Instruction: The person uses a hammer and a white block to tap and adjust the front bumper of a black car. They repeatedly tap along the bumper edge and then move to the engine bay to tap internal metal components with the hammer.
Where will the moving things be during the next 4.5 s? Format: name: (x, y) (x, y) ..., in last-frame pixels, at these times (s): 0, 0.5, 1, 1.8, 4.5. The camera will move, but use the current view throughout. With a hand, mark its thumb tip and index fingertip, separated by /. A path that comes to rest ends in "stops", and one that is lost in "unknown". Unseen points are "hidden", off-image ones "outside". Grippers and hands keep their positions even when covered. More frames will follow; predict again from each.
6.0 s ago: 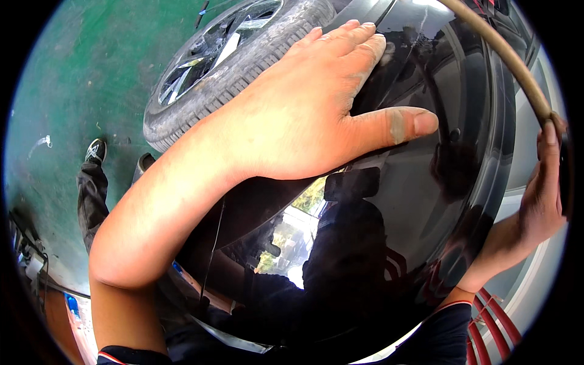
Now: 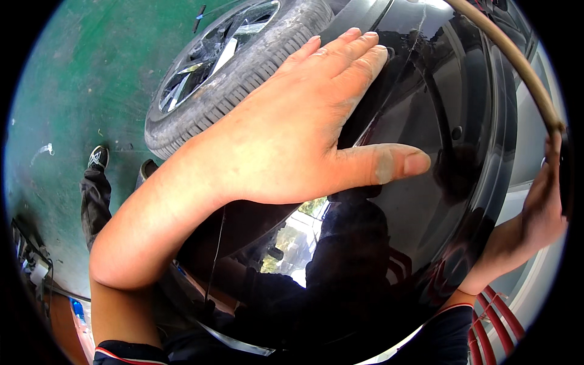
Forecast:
wooden-handled hammer: (513, 55) hidden hidden hidden (500, 45)

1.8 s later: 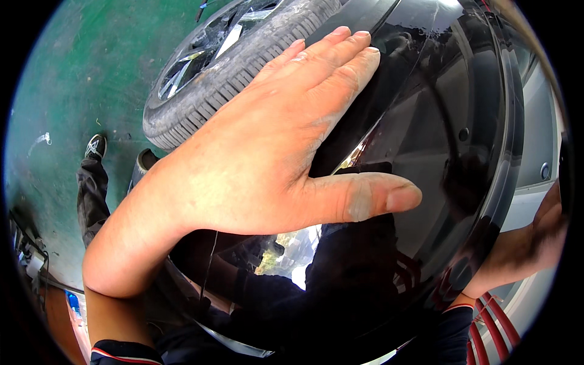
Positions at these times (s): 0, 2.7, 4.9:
left hand: (363, 207)/(367, 53) (286, 143)/(299, 71) (244, 314)/(233, 186)

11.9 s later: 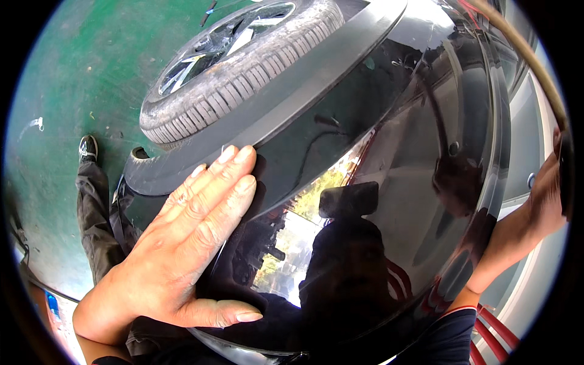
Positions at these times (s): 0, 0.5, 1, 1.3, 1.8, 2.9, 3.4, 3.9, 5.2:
wooden-handled hammer: hidden hidden (499, 45) (512, 42) (513, 43) (525, 42) (475, 16) (488, 20) (472, 27)

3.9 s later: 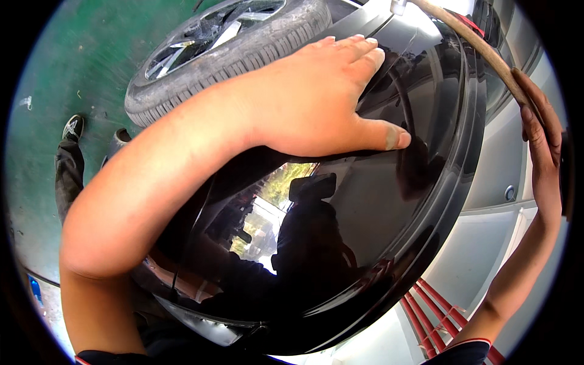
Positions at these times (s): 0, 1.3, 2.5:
wooden-handled hammer: (476, 43) (457, 48) (474, 49)
left hand: (397, 139)/(372, 45) (385, 136)/(358, 44) (378, 133)/(355, 44)
right hand: (526, 112)/(523, 79) (514, 118)/(510, 88) (520, 134)/(518, 109)

